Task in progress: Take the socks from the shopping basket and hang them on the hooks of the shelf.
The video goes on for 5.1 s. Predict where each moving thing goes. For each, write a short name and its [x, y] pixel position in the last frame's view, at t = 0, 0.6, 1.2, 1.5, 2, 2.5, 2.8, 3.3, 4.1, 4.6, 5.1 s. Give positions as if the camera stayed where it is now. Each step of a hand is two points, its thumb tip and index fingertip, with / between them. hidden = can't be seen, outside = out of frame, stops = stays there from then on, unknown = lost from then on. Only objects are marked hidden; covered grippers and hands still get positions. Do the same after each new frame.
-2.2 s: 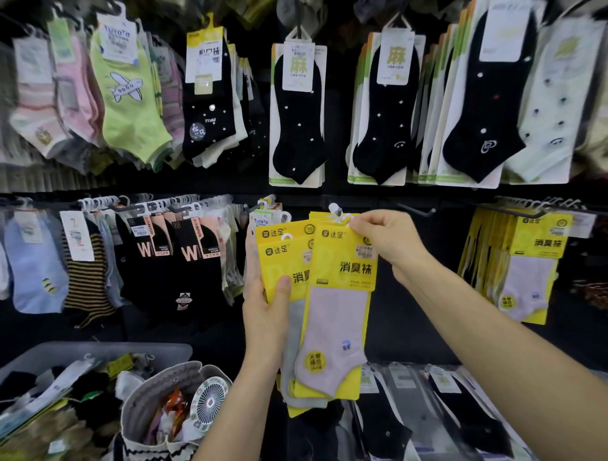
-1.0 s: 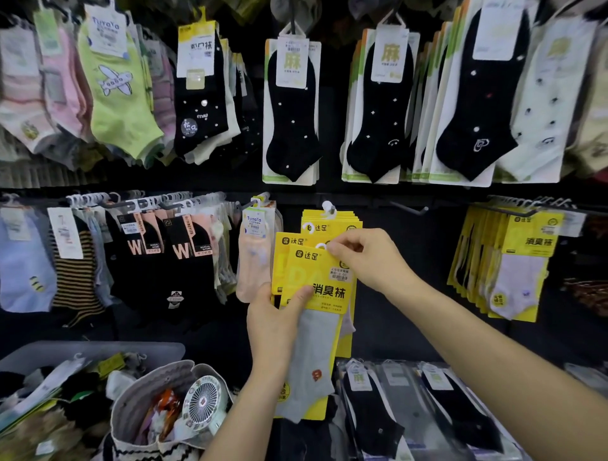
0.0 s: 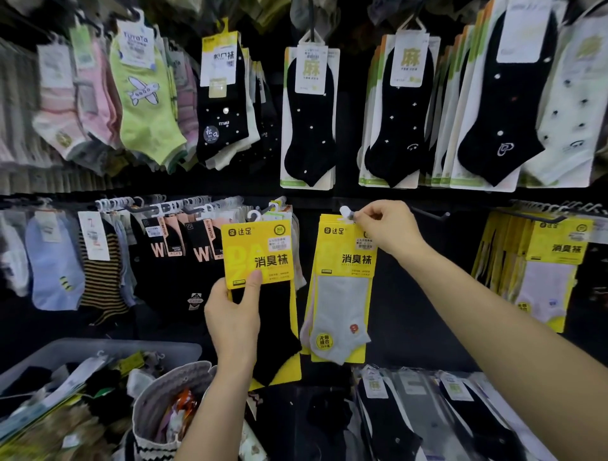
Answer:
black ankle socks on yellow card: [265, 302] [342, 318] [342, 290] [342, 340] [342, 340] [342, 340] [342, 340] [342, 340] [342, 340] hidden hidden
pale pink socks on yellow card: hidden hidden hidden hidden outside outside outside outside [371, 451] [368, 297] [363, 301]
long black socks on yellow card: hidden hidden hidden hidden outside outside outside outside [315, 409] [280, 312] [294, 323]
left hand: [252, 269]/[251, 276] [334, 287]/[329, 287] [322, 296]/[311, 280] [317, 330]/[301, 314] outside outside outside outside [318, 369]/[329, 374] [262, 265]/[274, 275] [286, 272]/[295, 284]
right hand: [356, 210]/[354, 219] [358, 219]/[359, 229] [356, 211]/[354, 213] [381, 311]/[380, 303] outside outside outside outside [374, 358]/[375, 355] [376, 230]/[376, 237] [364, 236]/[370, 247]

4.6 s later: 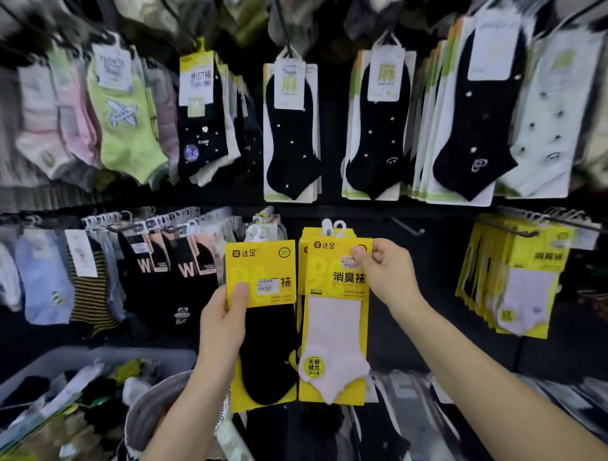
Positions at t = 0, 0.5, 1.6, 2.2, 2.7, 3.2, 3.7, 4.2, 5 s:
long black socks on yellow card: [263, 325] [276, 336] [331, 331] [323, 313] [325, 309] [324, 307] [328, 306] [321, 347] [321, 347]
left hand: [241, 283]/[253, 293] [264, 290]/[274, 301] [315, 275]/[318, 275] [320, 259]/[300, 230] [317, 259]/[298, 231] [318, 265]/[309, 244] [325, 310]/[320, 293] outside outside
right hand: [353, 245]/[354, 252] [342, 252]/[349, 261] [350, 242]/[355, 246] [333, 253]/[346, 228] [336, 249]/[351, 225] [339, 250]/[353, 233] [331, 314]/[340, 283] outside outside

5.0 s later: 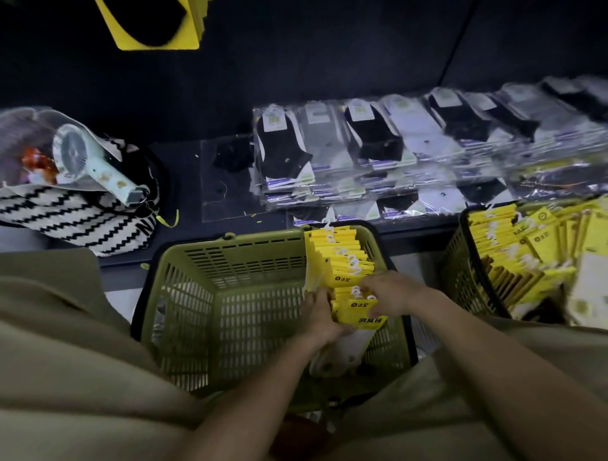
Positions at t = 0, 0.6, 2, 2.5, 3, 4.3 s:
cream socks on yellow card: [350, 335] [299, 322] [199, 147] [55, 4] outside hidden
lavender socks on yellow card: hidden hidden hidden hidden [11, 21] outside
left hand: [353, 329]/[331, 294] [291, 315]/[283, 288] [159, 73]/[140, 55] outside outside outside
right hand: [366, 314]/[360, 287] [303, 317]/[310, 272] [201, 43]/[210, 43] outside outside outside

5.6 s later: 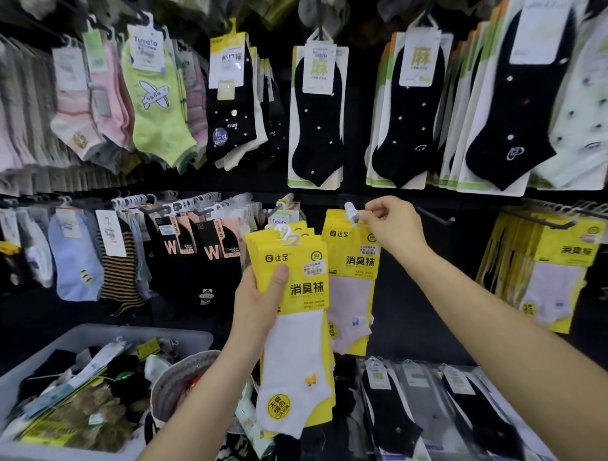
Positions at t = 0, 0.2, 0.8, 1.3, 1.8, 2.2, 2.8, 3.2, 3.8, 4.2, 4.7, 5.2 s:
lavender socks on yellow card: [351, 290] [364, 295] hidden hidden hidden hidden hidden hidden hidden hidden hidden hidden
white socks on yellow card: [295, 337] [310, 342] [361, 350] [364, 314] [351, 292] hidden hidden hidden hidden hidden hidden hidden
grey socks on yellow card: hidden hidden hidden [307, 347] [280, 354] [342, 356] [371, 312] [354, 304] hidden hidden hidden hidden
cream socks on yellow card: hidden hidden hidden hidden hidden hidden [303, 347] [283, 348] [358, 349] [353, 345] [350, 312] [355, 297]
grey socks on yellow card: hidden hidden hidden hidden hidden hidden hidden hidden hidden hidden [301, 348] [272, 337]
left hand: [285, 269]/[282, 264] [306, 270]/[296, 257] [325, 269]/[335, 252] [286, 278]/[294, 272] [259, 281]/[267, 281] [320, 280]/[330, 267] [281, 277]/[286, 276] [264, 279]/[268, 277] [338, 272]/[341, 251] [342, 281]/[344, 267] [289, 283]/[298, 278] [258, 274]/[256, 273]
right hand: [362, 208]/[363, 211] [330, 236]/[347, 237] [365, 248]/[361, 244] [374, 220]/[372, 229] [365, 217]/[367, 219] [338, 261]/[358, 258] [380, 229]/[384, 228] [365, 237]/[375, 233] [363, 254]/[386, 250] [368, 244]/[370, 247] [366, 213]/[365, 217] [365, 205]/[361, 208]

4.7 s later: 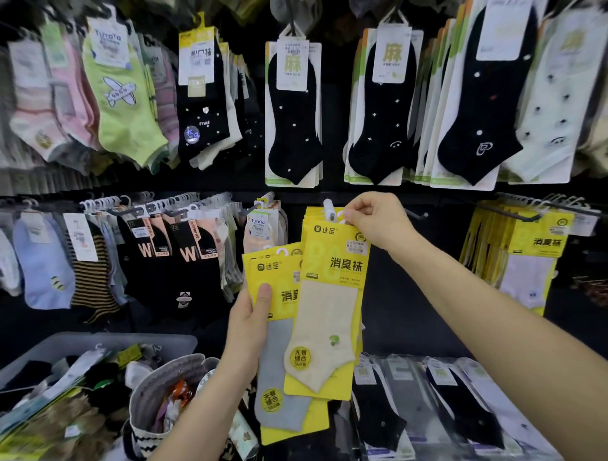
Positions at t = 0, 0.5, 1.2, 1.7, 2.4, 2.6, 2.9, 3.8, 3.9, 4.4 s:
cream socks on yellow card: [328, 310] [331, 295] hidden hidden hidden hidden hidden hidden hidden hidden
grey socks on yellow card: [278, 349] [248, 339] [320, 331] [327, 302] hidden hidden hidden hidden hidden hidden
cream socks on yellow card: hidden hidden hidden [241, 319] [329, 328] [329, 313] [331, 313] [332, 314] [338, 311] [325, 296]
left hand: [265, 283]/[274, 278] [233, 275]/[230, 275] [292, 275]/[291, 262] [223, 270]/[225, 272] [325, 274]/[327, 274] [319, 263]/[325, 265] [323, 263]/[329, 261] [326, 264]/[329, 262] [325, 260]/[326, 259] [311, 251]/[296, 233]
right hand: [342, 210]/[341, 215] [340, 203]/[336, 206] [339, 226]/[342, 236] [331, 211]/[332, 218] [339, 226]/[340, 232] [343, 197]/[342, 205] [341, 213]/[345, 229] [346, 214]/[347, 224] [345, 206]/[345, 217] [346, 223]/[355, 210]

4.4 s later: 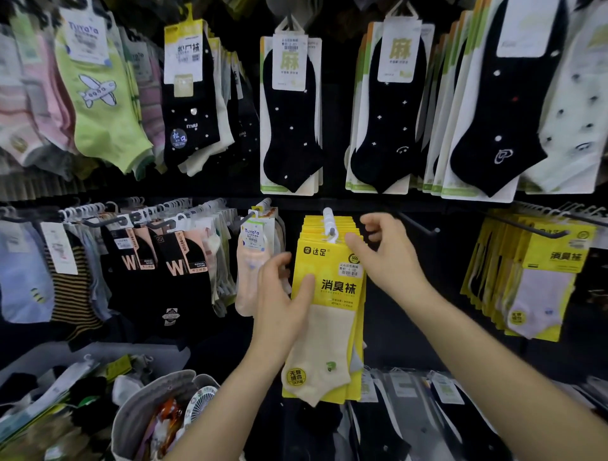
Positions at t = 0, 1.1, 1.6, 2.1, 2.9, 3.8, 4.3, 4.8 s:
left hand: [309, 268]/[293, 247] [283, 284]/[320, 290] [292, 214]/[315, 223] [291, 293]/[323, 292] outside outside outside outside
right hand: [348, 238]/[358, 222] [345, 301]/[349, 286] [372, 218]/[336, 230] [379, 289]/[356, 278] outside outside outside outside

